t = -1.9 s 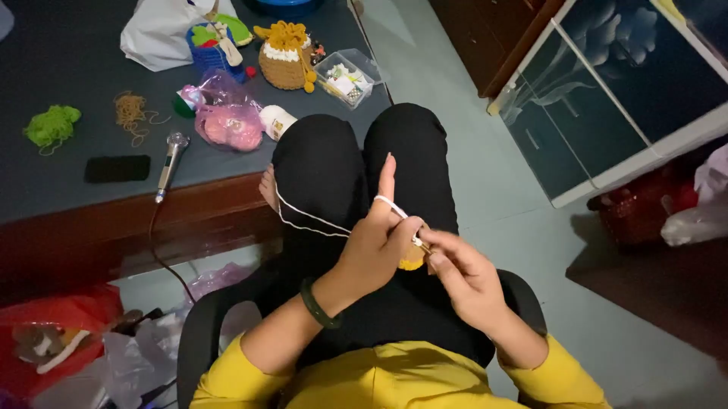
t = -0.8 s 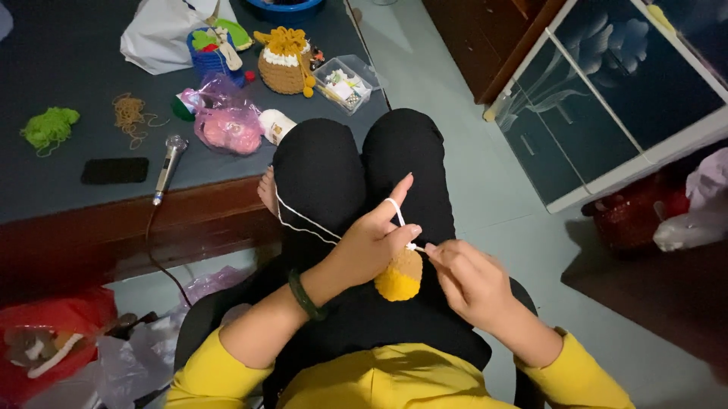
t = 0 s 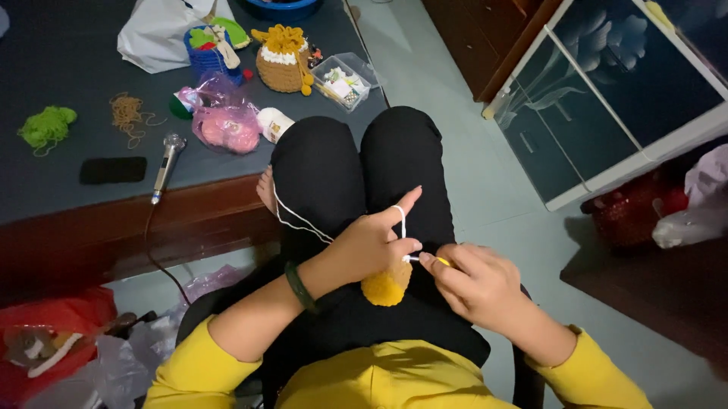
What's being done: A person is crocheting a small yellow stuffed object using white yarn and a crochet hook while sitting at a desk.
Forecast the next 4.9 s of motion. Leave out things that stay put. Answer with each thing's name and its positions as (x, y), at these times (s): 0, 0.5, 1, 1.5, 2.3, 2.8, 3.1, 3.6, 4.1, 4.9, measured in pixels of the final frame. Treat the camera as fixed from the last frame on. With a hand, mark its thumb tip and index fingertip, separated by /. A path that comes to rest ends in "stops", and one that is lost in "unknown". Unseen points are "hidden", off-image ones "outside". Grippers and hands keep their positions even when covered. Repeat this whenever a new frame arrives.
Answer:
small yellow and tan crochet piece: (387, 284) (378, 284) (406, 249) (401, 269) (386, 281) (414, 221) (415, 209) (416, 203) (406, 215) (403, 278)
crochet hook with yellow handle: (435, 261) (416, 265) (432, 259) (431, 257) (423, 271) (435, 231) (436, 211) (439, 209) (436, 220) (435, 268)
white yarn strand: (328, 239) (323, 239) (337, 228) (337, 234) (331, 233) (347, 212) (346, 205) (346, 204) (337, 211) (333, 238)
left hand: (415, 249)/(421, 196) (414, 250)/(419, 192) (413, 263)/(423, 192) (418, 272)/(431, 189) (401, 278)/(430, 209) (428, 227)/(428, 208) (428, 219)/(423, 195) (433, 219)/(435, 180) (417, 224)/(436, 161) (361, 248)/(347, 243)
right hand: (434, 266)/(431, 265) (438, 272)/(418, 269) (444, 262)/(426, 255) (441, 260)/(425, 251) (444, 273)/(426, 269) (445, 236)/(429, 218) (445, 217)/(432, 203) (452, 219)/(437, 202) (414, 228)/(414, 200) (416, 281)/(417, 287)

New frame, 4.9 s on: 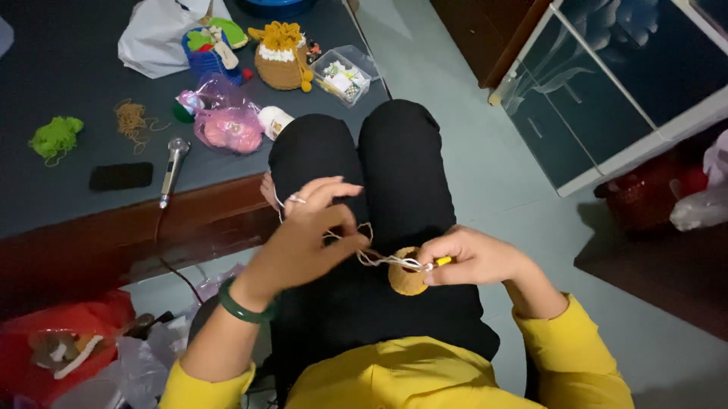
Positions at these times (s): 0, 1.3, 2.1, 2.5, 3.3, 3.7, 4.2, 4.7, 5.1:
small yellow and tan crochet piece: (408, 273) (386, 272) (394, 283) (398, 271) (373, 275) (379, 282) (382, 281) (390, 277) (383, 281)
crochet hook with yellow handle: (440, 261) (403, 252) (413, 260) (423, 253) (395, 262) (402, 270) (404, 270) (405, 265) (400, 271)
white yarn strand: (336, 235) (278, 245) (311, 238) (322, 237) (308, 237) (313, 243) (310, 253) (301, 251) (301, 244)
left hand: (364, 245)/(349, 240) (364, 244)/(383, 219) (378, 260)/(404, 248) (398, 254)/(410, 242) (370, 259)/(388, 244) (375, 267)/(393, 256) (374, 270)/(394, 251) (381, 262)/(398, 239) (377, 270)/(404, 246)
right hand: (422, 275)/(423, 281) (398, 263)/(403, 274) (407, 272)/(410, 284) (410, 261)/(414, 275) (390, 272)/(381, 274) (404, 275)/(389, 275) (403, 274)/(392, 261) (412, 267)/(393, 258) (426, 275)/(404, 272)

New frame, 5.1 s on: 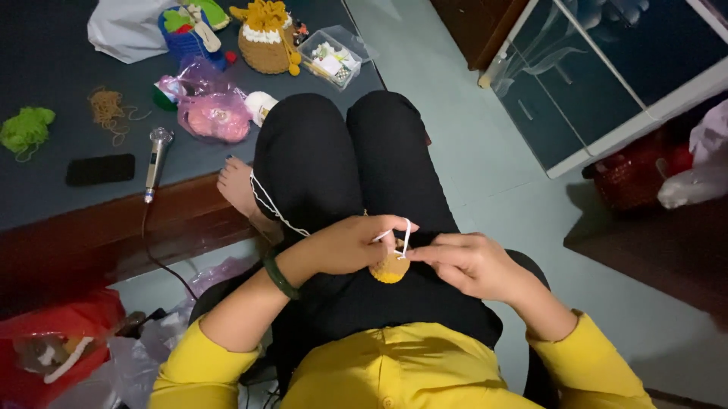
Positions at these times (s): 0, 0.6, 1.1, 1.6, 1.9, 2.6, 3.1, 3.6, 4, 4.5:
small yellow and tan crochet piece: (390, 266) (390, 255) (398, 227) (400, 201) (401, 205) (397, 211) (392, 247) (402, 243) (413, 213) (410, 258)
crochet hook with yellow handle: (408, 256) (407, 252) (409, 236) (404, 214) (408, 214) (407, 223) (416, 247) (413, 241) (415, 239) (445, 243)
white yarn strand: (304, 232) (306, 232) (317, 233) (320, 226) (320, 223) (315, 223) (312, 226) (321, 227) (329, 222) (324, 227)
left hand: (383, 255)/(410, 230) (387, 246)/(411, 225) (395, 227)/(407, 209) (393, 212)/(392, 181) (392, 213)/(387, 172) (385, 221)/(381, 172) (374, 238)/(403, 200) (394, 231)/(420, 201) (397, 225)/(405, 191) (395, 239)/(418, 207)
right hand: (435, 258)/(412, 256) (432, 260)/(407, 254) (426, 247)/(408, 242) (411, 222)/(403, 216) (414, 223)/(407, 213) (411, 229)/(405, 218) (428, 253)/(408, 243) (421, 246)/(404, 234) (424, 236)/(434, 212) (443, 252)/(452, 229)

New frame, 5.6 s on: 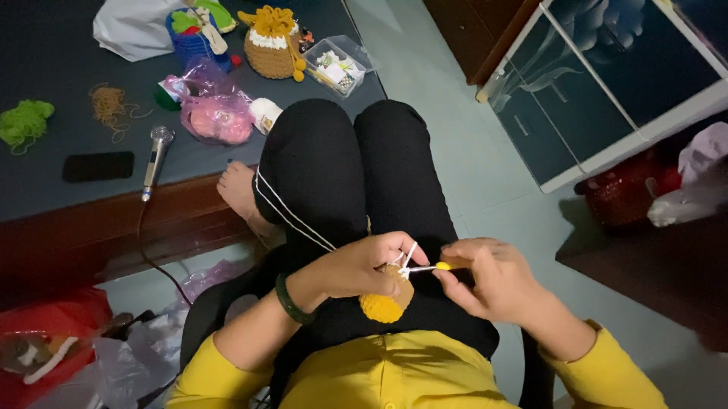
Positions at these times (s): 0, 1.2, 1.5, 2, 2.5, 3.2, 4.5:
small yellow and tan crochet piece: (387, 297) (399, 271) (394, 269) (393, 269) (386, 265) (391, 258) (388, 239)
crochet hook with yellow handle: (440, 267) (416, 259) (409, 265) (407, 261) (402, 261) (403, 257) (397, 251)
left hand: (397, 292)/(423, 265) (396, 274)/(407, 257) (394, 280)/(407, 263) (390, 267)/(402, 261) (393, 266)/(408, 254) (386, 259)/(400, 246) (388, 243)/(383, 248)
right hand: (441, 269)/(447, 249) (432, 261)/(410, 254) (429, 266)/(405, 258) (429, 264)/(403, 259) (429, 267)/(403, 261) (415, 273)/(404, 265) (407, 270)/(396, 260)

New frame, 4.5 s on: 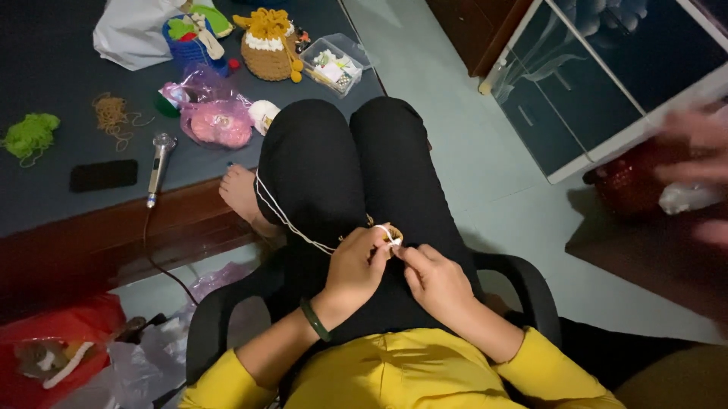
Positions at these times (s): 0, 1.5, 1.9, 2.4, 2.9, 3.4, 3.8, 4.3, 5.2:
small yellow and tan crochet piece: (389, 239) (409, 216) (402, 232) (401, 263) (406, 247) (409, 252) (395, 272) (390, 283) (404, 274)
crochet hook with yellow handle: (399, 250) (412, 229) (408, 228) (419, 251) (416, 242) (436, 239) (441, 250) (448, 264) (421, 253)
white yarn strand: (323, 247) (329, 235) (321, 231) (320, 233) (326, 230) (320, 228) (315, 230) (315, 233) (324, 240)
left hand: (389, 242)/(384, 248) (404, 232)/(393, 193) (392, 237)/(399, 196) (386, 256)/(413, 227) (405, 240)/(407, 236) (402, 244)/(413, 219) (398, 250)/(411, 249) (393, 260)/(410, 270) (409, 272)/(389, 271)
right hand: (410, 268)/(399, 259) (422, 234)/(414, 232) (426, 246)/(414, 228) (433, 259)/(414, 241) (428, 248)/(414, 239) (435, 248)/(441, 228) (442, 255)/(447, 237) (448, 266)/(442, 246) (438, 254)/(414, 245)

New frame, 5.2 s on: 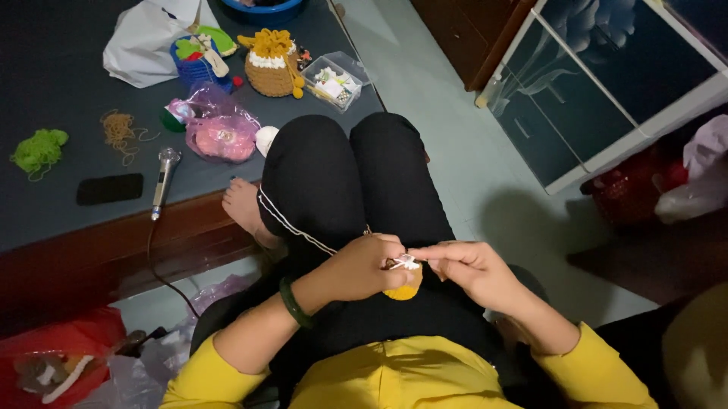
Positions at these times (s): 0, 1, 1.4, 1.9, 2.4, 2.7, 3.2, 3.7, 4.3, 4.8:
small yellow and tan crochet piece: (403, 281) (388, 283) (386, 283) (384, 283) (383, 283) (383, 285) (383, 264) (382, 224) (397, 228) (403, 228)
crochet hook with yellow handle: (419, 260) (406, 271) (406, 271) (404, 268) (398, 274) (396, 280) (396, 265) (391, 241) (400, 244) (402, 246)
white yarn strand: (324, 248) (321, 248) (319, 246) (317, 245) (312, 256) (313, 257) (314, 255) (314, 242) (323, 241) (326, 243)
left hand: (407, 279)/(388, 278) (388, 282)/(392, 265) (376, 270)/(382, 275) (383, 269)/(383, 272) (378, 268)/(380, 273) (378, 270)/(380, 274) (379, 259)/(386, 260) (380, 238)/(378, 243) (392, 244)/(389, 249) (396, 248)/(393, 238)
right hand: (436, 261)/(412, 253) (415, 272)/(398, 267) (418, 273)/(399, 267) (415, 271)/(397, 266) (421, 277)/(395, 275) (420, 283)/(398, 282) (407, 283)/(402, 278) (405, 259)/(389, 246) (410, 257)/(399, 247) (413, 256)/(401, 244)

